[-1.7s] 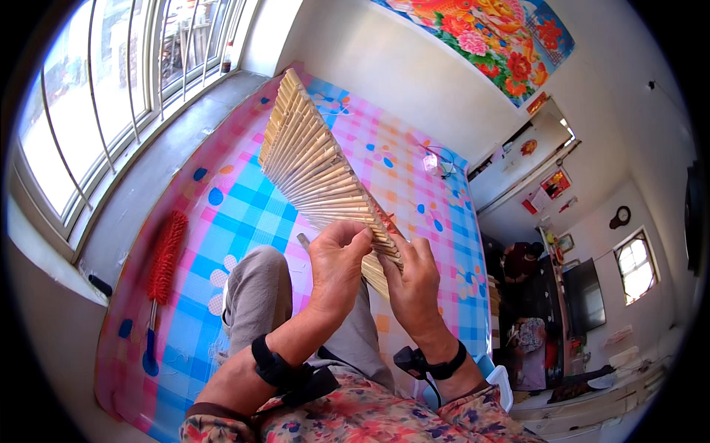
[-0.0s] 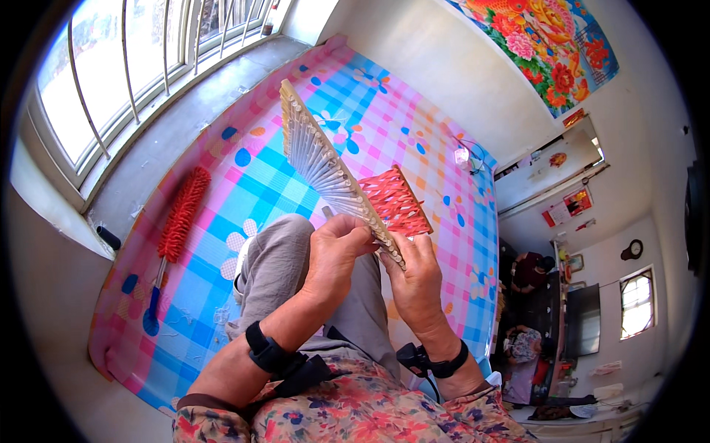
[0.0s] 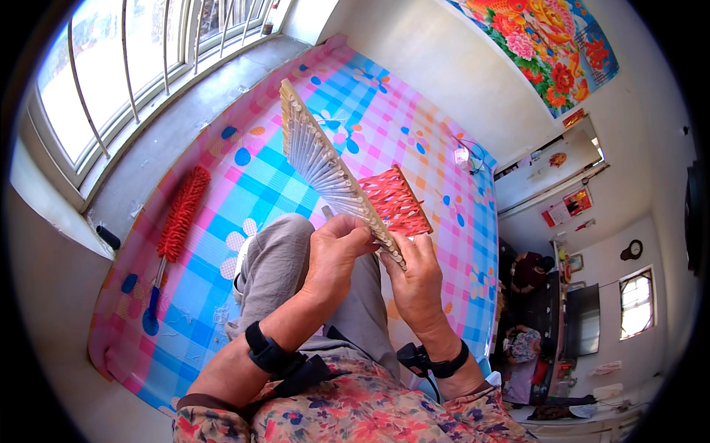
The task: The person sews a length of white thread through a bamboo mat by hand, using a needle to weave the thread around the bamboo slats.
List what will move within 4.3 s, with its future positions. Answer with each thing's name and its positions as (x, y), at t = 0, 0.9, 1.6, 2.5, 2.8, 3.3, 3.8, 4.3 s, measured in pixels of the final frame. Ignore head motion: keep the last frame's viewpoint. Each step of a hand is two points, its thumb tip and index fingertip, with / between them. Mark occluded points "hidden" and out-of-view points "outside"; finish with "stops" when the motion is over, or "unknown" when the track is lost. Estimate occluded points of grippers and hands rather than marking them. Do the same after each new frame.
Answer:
bamboo mat: (327, 172) (291, 234) (300, 243) (343, 235) (344, 232) (341, 229) (359, 237) (359, 237)
white thread with needle: hidden (336, 285) (285, 328) (357, 285) (362, 262) (347, 282) (343, 312) hidden
left hand: (366, 228)/(367, 229) (283, 272)/(281, 256) (237, 327)/(225, 281) (306, 277)/(303, 264) (317, 282)/(310, 271) (311, 288)/(311, 283) (320, 301)/(321, 317) (313, 282)/(313, 281)
right hand: (385, 256)/(393, 232) (313, 336)/(317, 302) (315, 333)/(307, 316) (376, 289)/(367, 297) (371, 259)/(358, 275) (351, 264)/(345, 284) (349, 349)/(348, 343) (407, 335)/(400, 332)

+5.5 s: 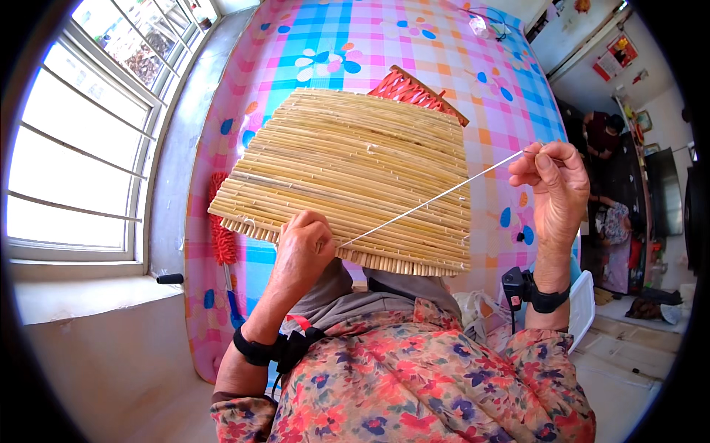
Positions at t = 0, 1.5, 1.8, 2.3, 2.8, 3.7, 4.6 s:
white thread with needle: (430, 200) (346, 217) (351, 214) (361, 211) (370, 207) hidden (430, 249)
right hand: (543, 155)/(542, 148) (350, 241)/(345, 230) (351, 237)/(346, 226) (353, 236)/(348, 229) (346, 248)/(336, 241) (475, 227)/(471, 226) (433, 252)/(429, 249)

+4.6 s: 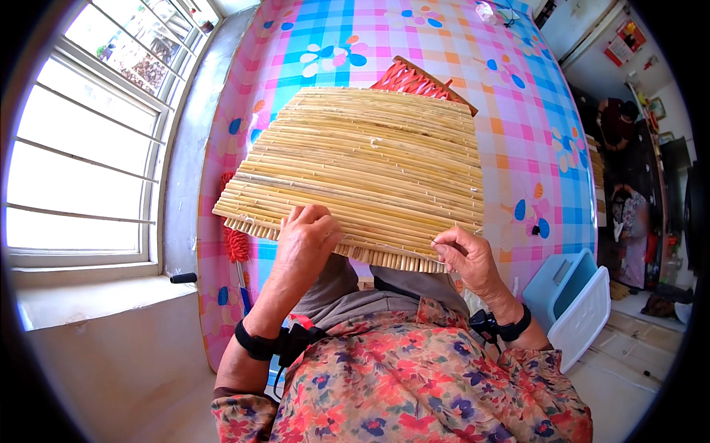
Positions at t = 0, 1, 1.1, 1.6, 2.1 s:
white thread with needle: (435, 246) (416, 232) (416, 231) (414, 224) (446, 192)
left hand: (336, 235)/(334, 231) (335, 235)/(337, 227) (335, 241)/(340, 229) (338, 256)/(346, 234) (338, 256)/(349, 235)
right hand: (438, 249)/(435, 246) (476, 203)/(473, 199) (475, 201)/(471, 197) (483, 182)/(479, 177) (553, 115)/(547, 107)

